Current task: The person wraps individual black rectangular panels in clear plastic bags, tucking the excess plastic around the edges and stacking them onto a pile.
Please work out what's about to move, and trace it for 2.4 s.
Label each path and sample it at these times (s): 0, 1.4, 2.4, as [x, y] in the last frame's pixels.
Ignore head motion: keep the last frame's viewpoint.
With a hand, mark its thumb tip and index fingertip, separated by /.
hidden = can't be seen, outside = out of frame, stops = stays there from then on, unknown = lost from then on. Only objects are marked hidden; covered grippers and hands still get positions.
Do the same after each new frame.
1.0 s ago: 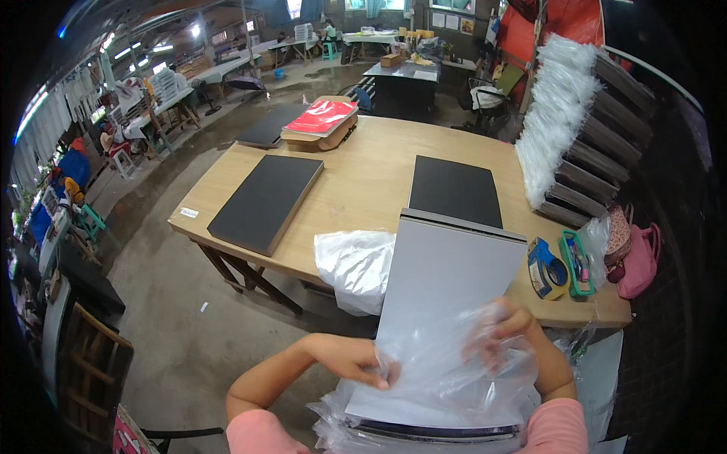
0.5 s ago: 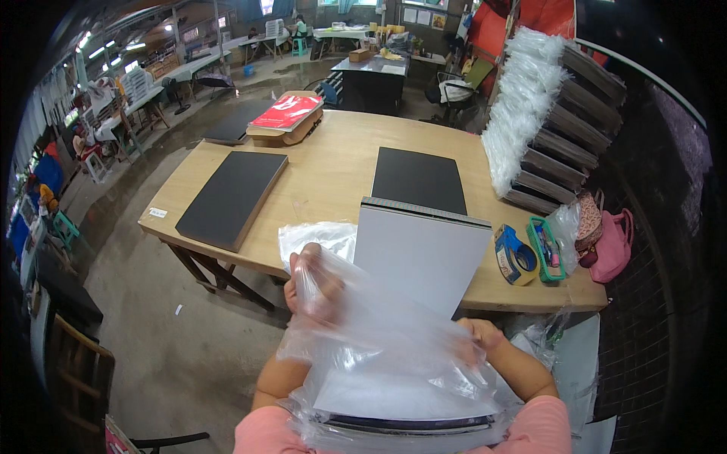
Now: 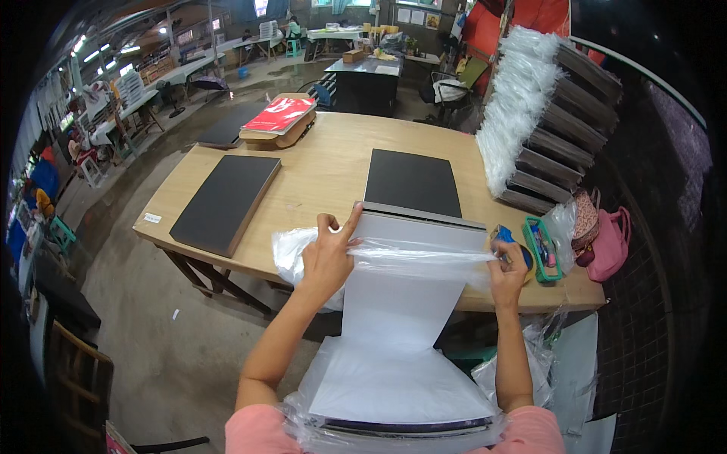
clear plastic bag: [420, 262] [394, 398] [394, 398]
clear plastic bag: hidden [314, 265] [308, 287]
left hand: [353, 249]/[359, 220] [286, 238]/[276, 230] [305, 291]/[312, 300]
right hand: [493, 264]/[493, 245] [435, 342]/[438, 335] [299, 266]/[309, 274]

